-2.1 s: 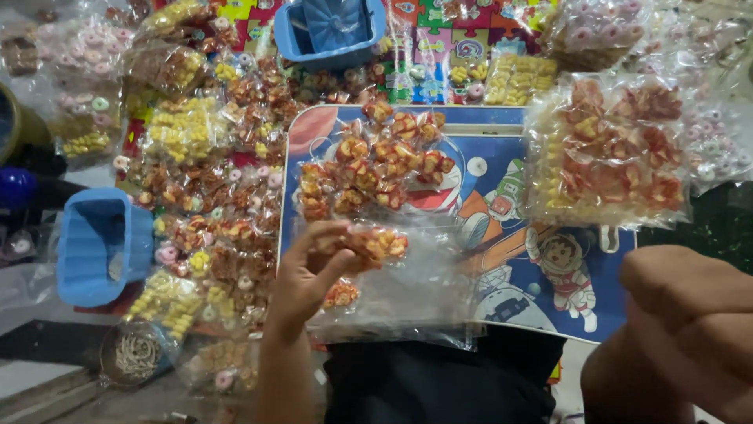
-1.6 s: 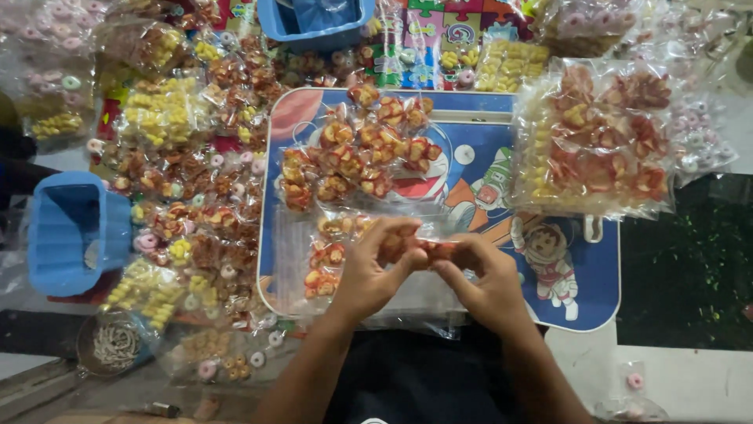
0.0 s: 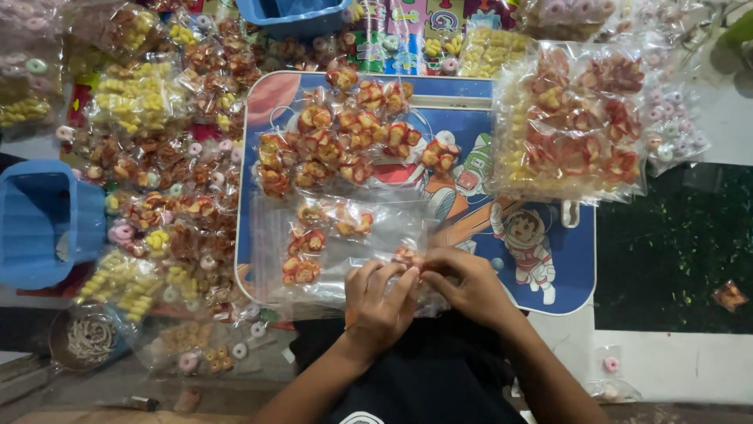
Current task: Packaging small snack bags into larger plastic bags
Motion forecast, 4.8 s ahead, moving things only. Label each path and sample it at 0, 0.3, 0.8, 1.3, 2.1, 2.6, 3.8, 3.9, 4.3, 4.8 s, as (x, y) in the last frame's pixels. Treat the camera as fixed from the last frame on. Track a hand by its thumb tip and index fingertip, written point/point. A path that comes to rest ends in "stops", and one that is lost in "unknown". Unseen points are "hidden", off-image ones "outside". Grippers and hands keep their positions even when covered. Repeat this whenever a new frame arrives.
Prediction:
small red-yellow snack packet: (407, 260) (369, 260) (331, 255) (324, 237) (331, 239) stops
small red-yellow snack packet: (440, 155) (440, 155) (440, 155) (440, 155) (431, 153) (453, 237) (354, 279) (349, 272) (320, 270) (347, 276)
left hand: (414, 282)/(416, 270) (404, 281)/(405, 265) (298, 235)/(293, 214) (299, 229)/(300, 215) (368, 256)/(359, 238) (412, 281)/(417, 265) (296, 230)/(300, 216) (297, 230)/(301, 217) (303, 235)/(303, 218) (329, 241)/(316, 215)
right hand: (423, 276)/(421, 267) (405, 273)/(398, 267) (371, 267)/(352, 259) (356, 265)/(341, 242) (422, 173)/(433, 141) (455, 249)/(456, 234) (386, 288)/(375, 285) (382, 286)/(370, 283) (352, 287)/(331, 280) (385, 308)/(367, 282)

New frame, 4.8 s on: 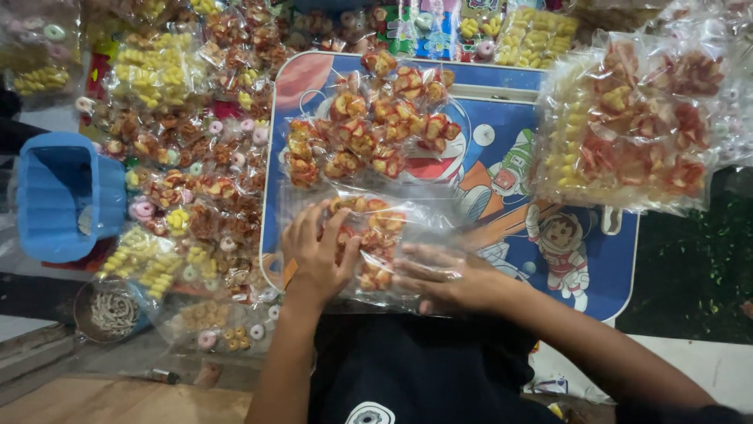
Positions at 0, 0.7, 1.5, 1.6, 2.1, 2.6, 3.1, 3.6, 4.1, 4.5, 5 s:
small red-yellow snack packet: (375, 274) (360, 279) hidden hidden hidden hidden hidden hidden hidden hidden hidden
left hand: (358, 238)/(346, 210) (343, 242)/(341, 214) (348, 240)/(341, 216) (348, 238)/(341, 216) (361, 235)/(340, 215) (359, 238)/(340, 215) (355, 246)/(375, 237) (297, 216)/(404, 234) (309, 212)/(416, 242) (318, 207)/(417, 251) (323, 208)/(416, 235)
right hand: (413, 310)/(396, 283) (393, 290)/(376, 280) (377, 308)/(360, 281) (377, 308)/(359, 282) (389, 304)/(369, 286) (471, 307)/(462, 294) (453, 170)/(440, 175) (550, 218)/(431, 235) (563, 217)/(446, 242) (557, 216)/(445, 243) (549, 216)/(438, 240)

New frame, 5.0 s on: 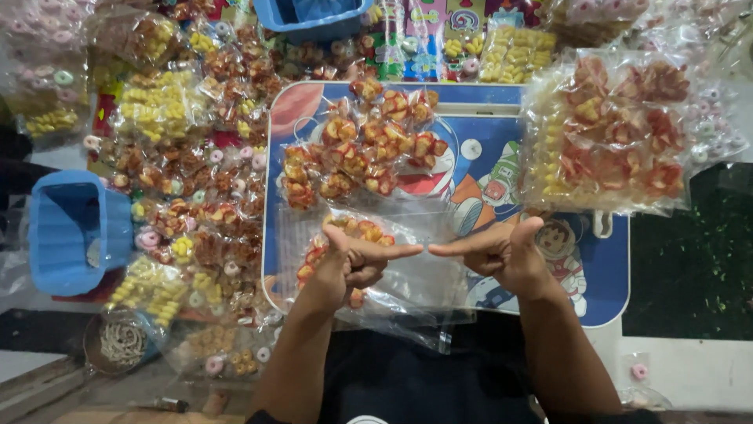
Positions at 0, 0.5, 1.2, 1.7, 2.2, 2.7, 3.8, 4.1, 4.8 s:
large clear plastic bag: (382, 273) (382, 273) (378, 258) (383, 263) (397, 270) (389, 267) (388, 266) (391, 265) (400, 264)
small red-yellow snack packet: (427, 148) (427, 148) (474, 215) (482, 311) (435, 280) (414, 262) (417, 245) stops
small red-yellow snack packet: hidden hidden (303, 189) (303, 189) (303, 189) (303, 189) (303, 189) (303, 189) (300, 163)
left hand: (324, 225)/(414, 247) (379, 255)/(375, 235) (428, 296)/(437, 275) (426, 324)/(427, 288) (441, 308)/(436, 301) (342, 239)/(330, 215) (359, 248)/(333, 220) (361, 245)/(335, 219) (307, 182)/(277, 154)
right hand: (539, 221)/(436, 250) (433, 159)/(453, 132) (494, 211)/(498, 208) (495, 297)/(490, 298) (454, 288)/(454, 271) (421, 300)/(413, 284) (421, 288)/(417, 260) (432, 288)/(424, 266) (486, 271)/(479, 263)

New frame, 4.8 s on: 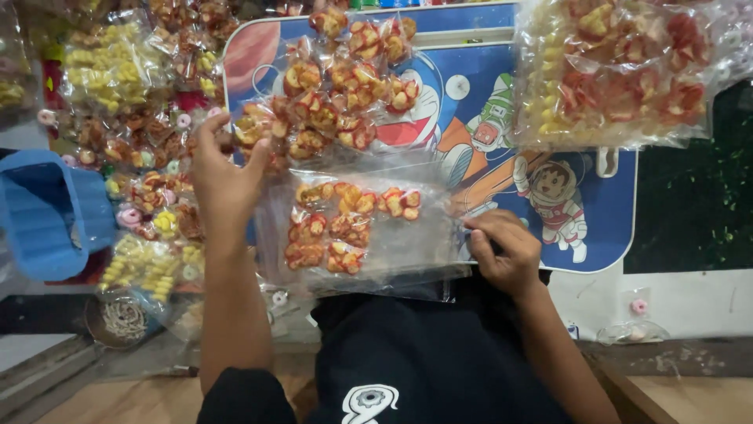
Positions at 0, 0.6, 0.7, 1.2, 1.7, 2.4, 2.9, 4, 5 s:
small red-yellow snack packet: (256, 125) (245, 170) (283, 189) (497, 230) (473, 244) (397, 229) (389, 230) stops
small red-yellow snack packet: hidden (266, 121) (266, 121) (266, 121) (266, 121) (266, 121) (266, 125) (458, 218) (379, 267)
left hand: (268, 146)/(228, 116) (270, 187)/(220, 158) (308, 201)/(270, 168) (466, 255)/(468, 195) (444, 253)/(454, 248) (336, 217)/(333, 192) (256, 114)/(223, 90) (433, 233)/(425, 195) (335, 220)/(341, 198)
right hand: (472, 229)/(464, 222) (536, 260)/(560, 260) (578, 311)/(726, 339) (514, 225)/(519, 204) (474, 242)/(467, 229) (406, 243)/(394, 233) (435, 248)/(429, 239) (473, 222)/(481, 196) (407, 274)/(393, 265)

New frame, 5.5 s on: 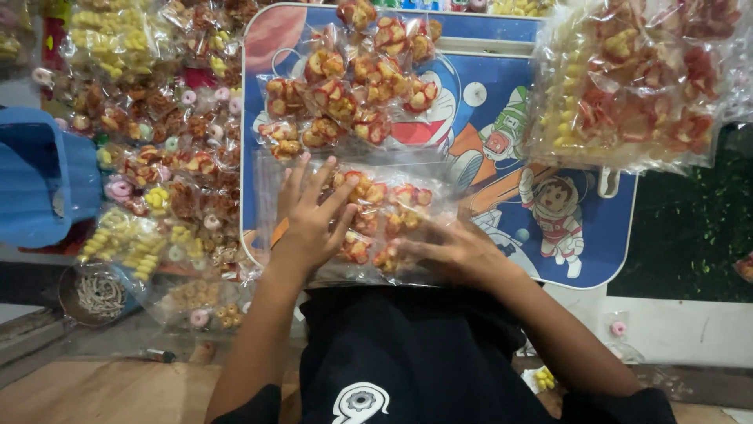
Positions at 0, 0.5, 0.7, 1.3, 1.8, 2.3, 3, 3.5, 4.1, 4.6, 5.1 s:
small red-yellow snack packet: (412, 197) (412, 197) (412, 197) (412, 197) (412, 197) (412, 197) (412, 197) (412, 197) (415, 209) (412, 214) (405, 209)
small red-yellow snack packet: (404, 220) (404, 220) (404, 220) (404, 220) (404, 220) (404, 220) (404, 220) (404, 220) (407, 230) (404, 233) (391, 231)
small red-yellow snack packet: (391, 256) (393, 254) (393, 254) (393, 254) (393, 254) (393, 254) (393, 254) (393, 254) (383, 262) (379, 264) (376, 262)
small red-yellow snack packet: (281, 140) (276, 134) (272, 132) (269, 147) (422, 221) (528, 203) (508, 196) hidden hidden hidden hidden
left hand: (354, 206)/(355, 180) (292, 147)/(252, 110) (286, 144)/(248, 110) (276, 161)/(230, 118) (428, 241)/(408, 183) (446, 233)/(466, 216) (439, 250)/(443, 244) (437, 274)/(430, 278) (411, 299)/(412, 294) (390, 291)/(379, 303) (373, 286)/(363, 284)
right hand: (414, 256)/(394, 249) (464, 233)/(463, 225) (475, 224)/(473, 220) (487, 223)/(479, 221) (427, 233)/(431, 217) (528, 208)/(533, 192) (518, 198)/(528, 178) (431, 180)/(424, 154) (444, 199)/(425, 191) (439, 211)/(438, 213) (425, 206)/(434, 200)

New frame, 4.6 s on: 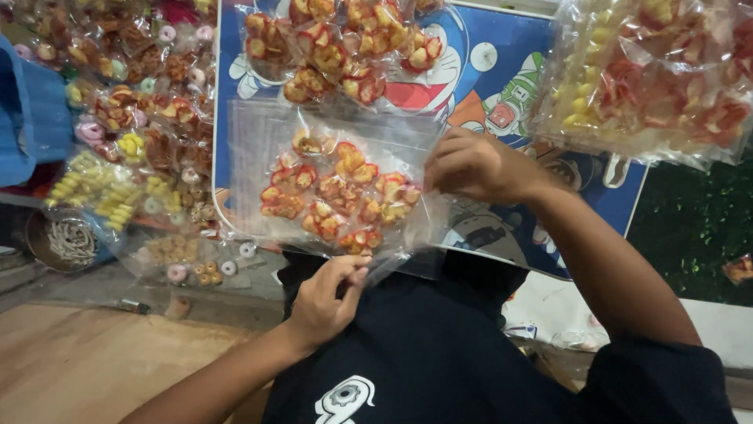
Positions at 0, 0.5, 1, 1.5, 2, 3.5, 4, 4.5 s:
large clear plastic bag: (355, 194) (351, 192) (351, 188) (355, 188) (342, 191) (354, 193) (462, 187) (749, 95)
small red-yellow snack packet: (339, 193) (339, 190) (340, 186) (343, 185) (338, 186) (360, 213) (455, 202) (716, 94)
small red-yellow snack packet: (322, 220) (326, 220) (326, 216) (328, 215) (325, 217) (352, 239) (440, 237) (670, 109)
left hand: (368, 269)/(356, 281) (352, 262)/(342, 259) (346, 273)/(332, 273) (415, 231)/(422, 214) (394, 210)/(394, 182) (283, 174)/(304, 140) (381, 138)/(397, 124) outside
right hand: (430, 188)/(428, 190) (416, 181)/(427, 176) (414, 178)/(433, 177) (415, 184)/(432, 175) (402, 189)/(416, 184) (424, 175)/(408, 168) (547, 215)/(541, 166) outside

